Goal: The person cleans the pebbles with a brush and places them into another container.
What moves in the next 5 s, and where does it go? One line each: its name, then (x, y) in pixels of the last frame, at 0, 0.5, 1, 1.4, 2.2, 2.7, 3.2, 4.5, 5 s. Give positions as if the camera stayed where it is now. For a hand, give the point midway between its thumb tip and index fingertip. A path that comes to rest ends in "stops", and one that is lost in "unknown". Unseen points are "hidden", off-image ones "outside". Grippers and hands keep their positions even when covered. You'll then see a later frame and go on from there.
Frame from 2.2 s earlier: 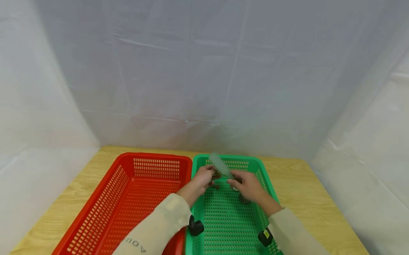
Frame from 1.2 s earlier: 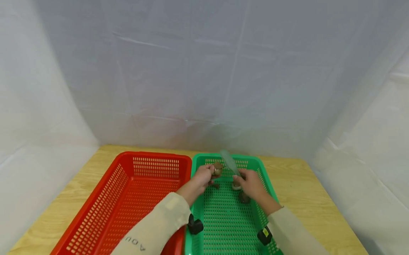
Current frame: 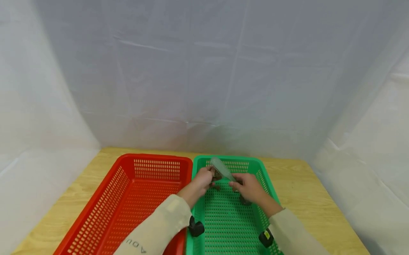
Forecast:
pale green brush: (220, 167) (231, 160) (221, 164) (219, 168) (230, 161) (220, 165) (221, 167) (218, 168) (222, 168)
right hand: (222, 178) (228, 171) (222, 175) (221, 179) (227, 174) (220, 176) (223, 178) stops

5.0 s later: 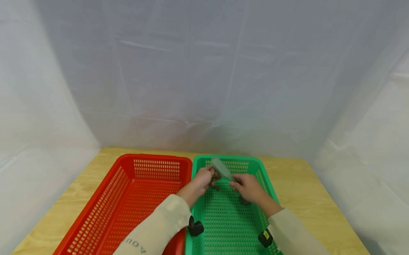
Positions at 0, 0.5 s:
pale green brush: (221, 168) (229, 161)

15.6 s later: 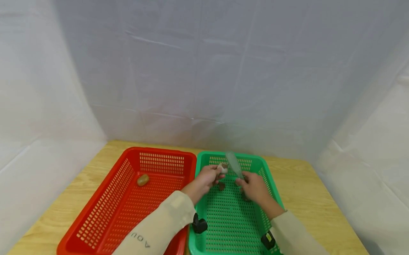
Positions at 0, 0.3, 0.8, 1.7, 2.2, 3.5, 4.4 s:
pale green brush: (233, 164) (229, 163) (225, 166) (229, 166) (233, 165) (229, 166) (232, 162)

